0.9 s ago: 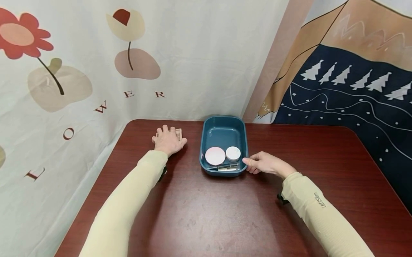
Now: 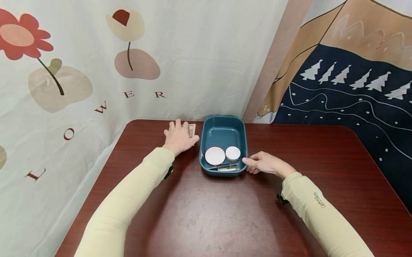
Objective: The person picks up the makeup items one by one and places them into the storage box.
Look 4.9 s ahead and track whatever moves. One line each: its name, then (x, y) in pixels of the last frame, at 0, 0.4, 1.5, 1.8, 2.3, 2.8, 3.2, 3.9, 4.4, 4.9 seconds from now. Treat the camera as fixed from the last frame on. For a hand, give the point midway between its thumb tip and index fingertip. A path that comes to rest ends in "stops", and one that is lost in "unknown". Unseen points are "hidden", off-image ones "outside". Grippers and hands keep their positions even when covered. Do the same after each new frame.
eyeshadow palette: (183, 132) (190, 130) (213, 129) (219, 130) (224, 133) (223, 134) (223, 135) hidden hidden hidden
left hand: (185, 131) (192, 129) (215, 127) (221, 128) (227, 129) stops

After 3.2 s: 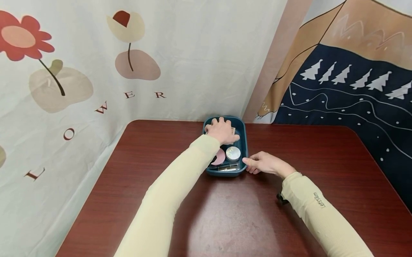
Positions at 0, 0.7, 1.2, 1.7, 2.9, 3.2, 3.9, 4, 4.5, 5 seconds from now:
left hand: (227, 130) (227, 132) (227, 132) (227, 132) (225, 130) (226, 131) (220, 136) (218, 136) (210, 136) (200, 139)

